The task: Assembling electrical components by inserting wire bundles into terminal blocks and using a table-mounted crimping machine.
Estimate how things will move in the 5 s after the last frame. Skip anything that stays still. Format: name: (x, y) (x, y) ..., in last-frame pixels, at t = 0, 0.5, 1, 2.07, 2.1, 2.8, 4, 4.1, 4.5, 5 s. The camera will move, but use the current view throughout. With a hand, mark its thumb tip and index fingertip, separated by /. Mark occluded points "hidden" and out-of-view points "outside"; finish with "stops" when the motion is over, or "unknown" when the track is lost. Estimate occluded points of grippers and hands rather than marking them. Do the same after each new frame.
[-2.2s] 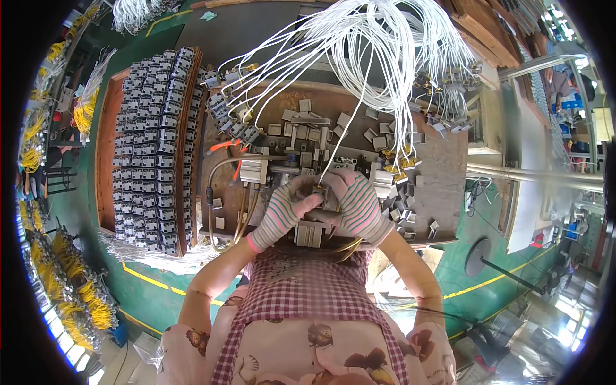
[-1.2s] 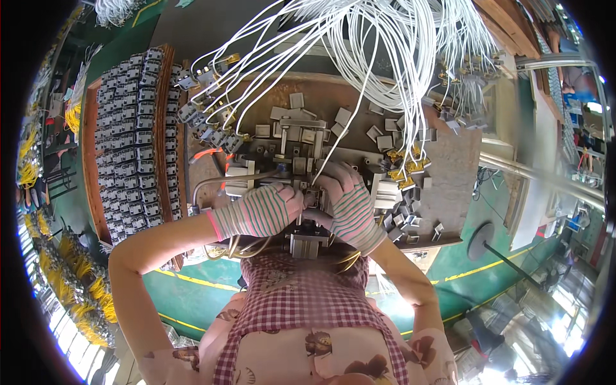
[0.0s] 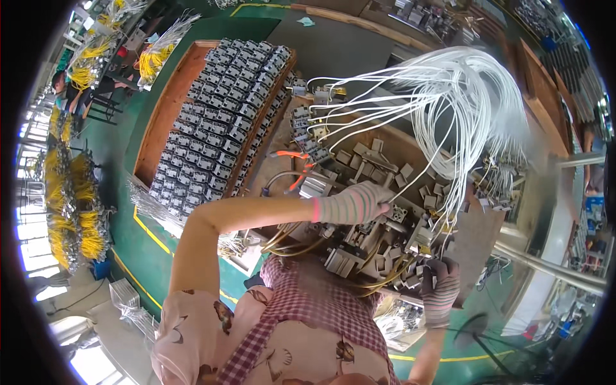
white wire with brass terminal: (452, 214) (441, 194) (449, 199) (416, 199) (416, 199) (416, 200) (411, 170) (412, 172) (410, 175) (413, 182)
grey terminal block: hidden hidden (205, 50) (359, 242) (359, 240) (358, 243) (362, 223) (362, 224) (360, 223) (373, 213)
left hand: (389, 209)/(390, 198) (214, 35)/(210, 39) (206, 38)/(201, 40) (353, 266)/(370, 212) (353, 265)/(370, 210) (351, 263)/(370, 220) (341, 231)/(358, 221) (339, 229)/(357, 221) (339, 226)/(357, 218) (382, 220)/(379, 210)
right hand: (425, 273)/(430, 264) (418, 262)/(420, 253) (418, 264)/(417, 260) (368, 254)/(381, 236) (366, 252)/(380, 234) (359, 255)/(377, 233) (358, 235)/(375, 207) (358, 234)/(376, 207) (406, 213)/(436, 195) (407, 273)/(418, 259)

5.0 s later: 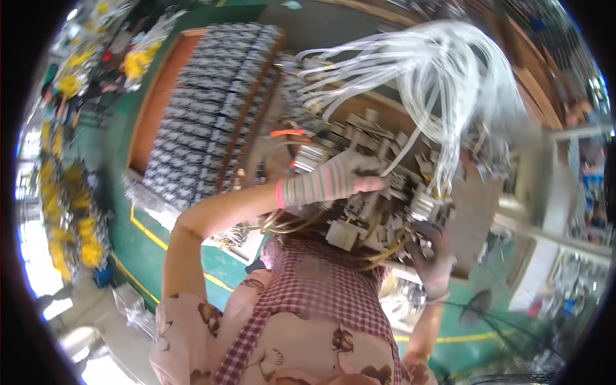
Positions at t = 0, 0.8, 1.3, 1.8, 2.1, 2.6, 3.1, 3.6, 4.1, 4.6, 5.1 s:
white wire with brass terminal: (447, 188) (461, 168) (458, 167) (420, 169) (413, 160) (402, 152) (397, 140) (396, 143) (393, 135) hidden hidden
grey terminal block: hidden (147, 186) (172, 168) (358, 208) (359, 209) (361, 208) (358, 193) (361, 192) (360, 181) hidden hidden
white wire with brass terminal: hidden hidden hidden hidden hidden hidden hidden hidden (452, 167) (470, 186) (461, 170)
left hand: (381, 186)/(376, 178) (148, 190)/(143, 178) (163, 189)/(163, 150) (355, 234)/(365, 188) (360, 236)/(371, 183) (358, 213)/(358, 192) (335, 205)/(354, 193) (341, 196)/(356, 182) (368, 180)/(362, 176) (144, 140)/(138, 130) (140, 178)/(133, 172)
right hand: (411, 242)/(421, 227) (427, 220)/(426, 209) (427, 228)/(432, 224) (377, 227)/(391, 203) (368, 222)/(381, 197) (351, 230)/(370, 190) (357, 205)/(372, 176) (411, 190)/(419, 178) (443, 203)/(445, 199) (448, 247)/(451, 235) (434, 225)/(432, 219)

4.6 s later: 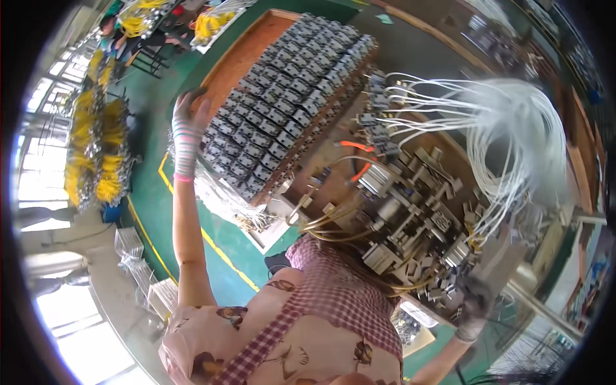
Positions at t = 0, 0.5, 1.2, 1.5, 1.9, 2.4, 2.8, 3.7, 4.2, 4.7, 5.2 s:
white wire with brass terminal: (502, 245) (499, 227) (470, 226) (468, 223) (467, 217) (467, 219) (465, 214) (460, 204) (461, 204) (458, 206) (454, 191)
grey terminal block: hidden (194, 140) (407, 242) (410, 245) (408, 246) (408, 246) (406, 243) (408, 237) (406, 236) (408, 241) (411, 225)
left hand: (211, 103)/(208, 91) (191, 138)/(185, 130) (397, 261)/(415, 221) (397, 262)/(419, 208) (396, 270)/(423, 221) (394, 266)/(418, 215) (391, 256)/(420, 225) (400, 249)/(409, 211) (399, 249)/(410, 215) (403, 247)/(409, 226) (395, 239)/(411, 217)
right hand: (466, 295)/(472, 284) (460, 271)/(462, 265) (417, 262)/(437, 245) (411, 259)/(430, 240) (407, 252)/(429, 235) (403, 255)/(426, 237) (404, 253)/(427, 234) (396, 251)/(421, 225) (410, 239)/(422, 226) (391, 256)/(418, 228) (403, 235)/(424, 212)

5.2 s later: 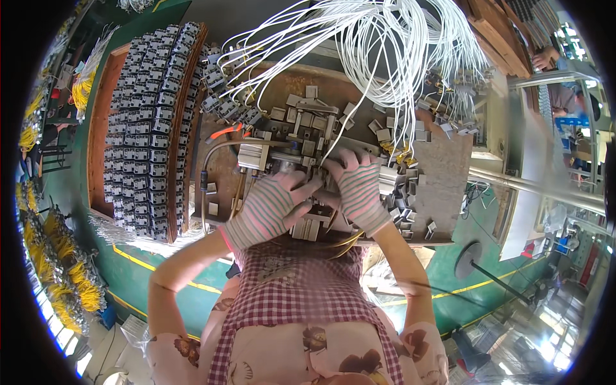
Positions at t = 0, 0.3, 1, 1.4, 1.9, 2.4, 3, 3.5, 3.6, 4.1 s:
white wire with brass terminal: (345, 123) (347, 121) (345, 124) (312, 90) hidden hidden hidden hidden hidden hidden
grey terminal block: (317, 181) (316, 177) (316, 185) (283, 145) hidden hidden hidden hidden hidden hidden
white wire with brass terminal: hidden hidden (414, 120) (397, 166) (411, 131) (416, 147) (367, 145) (352, 135) (354, 135) (355, 124)
grey terminal block: hidden hidden hidden hidden (104, 209) (93, 199) (317, 203) (316, 195) (317, 192) (314, 180)
left hand: (308, 204)/(313, 173) (294, 195)/(310, 179) (300, 190)/(314, 161) (309, 125)/(303, 125) (106, 197)/(97, 193) (95, 211)/(91, 187) (316, 226)/(323, 169) (315, 202)/(314, 178) (317, 198)/(314, 175) (300, 192)/(311, 179)
right hand: (319, 192)/(326, 160) (316, 192)/(328, 156) (402, 148)/(411, 151) (385, 231)/(391, 206) (392, 198)/(389, 190) (395, 219)/(396, 201) (321, 214)/(333, 188) (310, 220)/(323, 175) (312, 213)/(325, 168) (374, 160)/(387, 144)

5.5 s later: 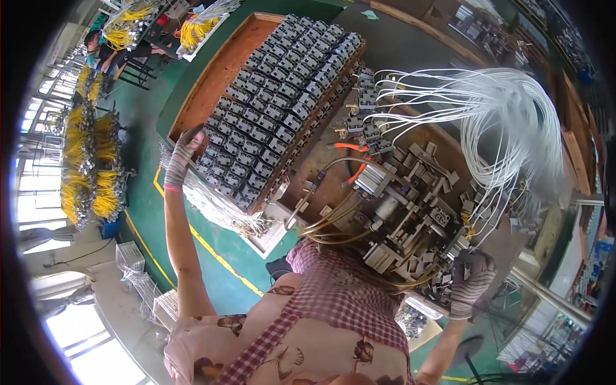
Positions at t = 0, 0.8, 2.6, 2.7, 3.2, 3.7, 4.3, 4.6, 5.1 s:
white wire with brass terminal: (497, 221) (468, 216) (453, 184) (452, 185) (451, 187) (454, 155) hidden hidden hidden
grey terminal block: (199, 141) (413, 240) (409, 222) (407, 223) (411, 224) (415, 185) hidden hidden hidden
white wire with brass terminal: hidden hidden hidden hidden (491, 206) (494, 236) (498, 214) (502, 221) (463, 216)
grey terminal block: hidden hidden hidden hidden hidden hidden (197, 147) (191, 125) (407, 239)
left hand: (199, 134)/(199, 129) (402, 260)/(424, 211) (385, 232)/(403, 225) (384, 225)/(399, 221) (398, 225)/(416, 210) (426, 177)/(414, 182) (198, 126)/(201, 121) (199, 118)/(198, 111) (400, 264)/(424, 210)
right hand: (459, 263)/(464, 255) (413, 252)/(436, 232) (399, 236)/(419, 214) (401, 233)/(422, 211) (474, 229)/(487, 225) (453, 286)/(470, 270) (464, 251)/(469, 244) (456, 270)/(466, 259) (412, 252)/(435, 233)

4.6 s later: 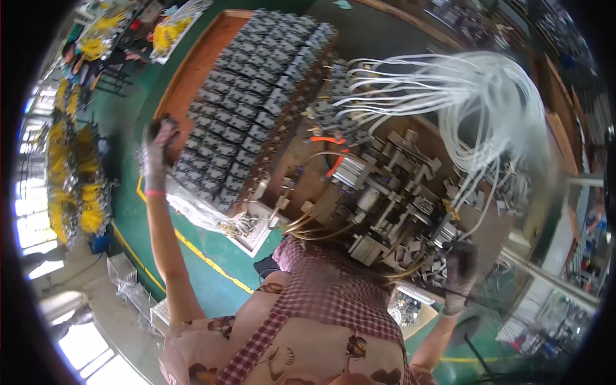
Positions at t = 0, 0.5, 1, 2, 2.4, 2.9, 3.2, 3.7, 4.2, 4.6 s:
white wire with brass terminal: (487, 204) (447, 202) (440, 200) (430, 174) (430, 174) (366, 98) hidden hidden hidden hidden
grey terminal block: (164, 130) (391, 228) (386, 232) (385, 212) (393, 210) (300, 114) hidden hidden hidden hidden
white wire with brass terminal: hidden hidden hidden (465, 183) (482, 213) (480, 198) (478, 203) (449, 205) (444, 197) (437, 195)
grey terminal block: hidden hidden hidden hidden hidden hidden (182, 129) (314, 172) (397, 232) (391, 229)
left hand: (171, 122)/(170, 115) (387, 255)/(407, 198) (372, 246)/(397, 208) (369, 218)/(384, 210) (387, 215)/(402, 195) (310, 121)/(310, 95) (182, 122)/(183, 114) (313, 191)/(315, 147) (384, 247)/(412, 204) (382, 244)/(401, 205)
right hand: (444, 255)/(454, 243) (397, 241)/(419, 221) (388, 242)/(407, 220) (446, 206)/(459, 200) (459, 256)/(464, 245) (450, 253)/(453, 243) (451, 259)/(461, 244) (415, 239)/(429, 221) (400, 241)/(418, 221) (391, 240)/(412, 217)

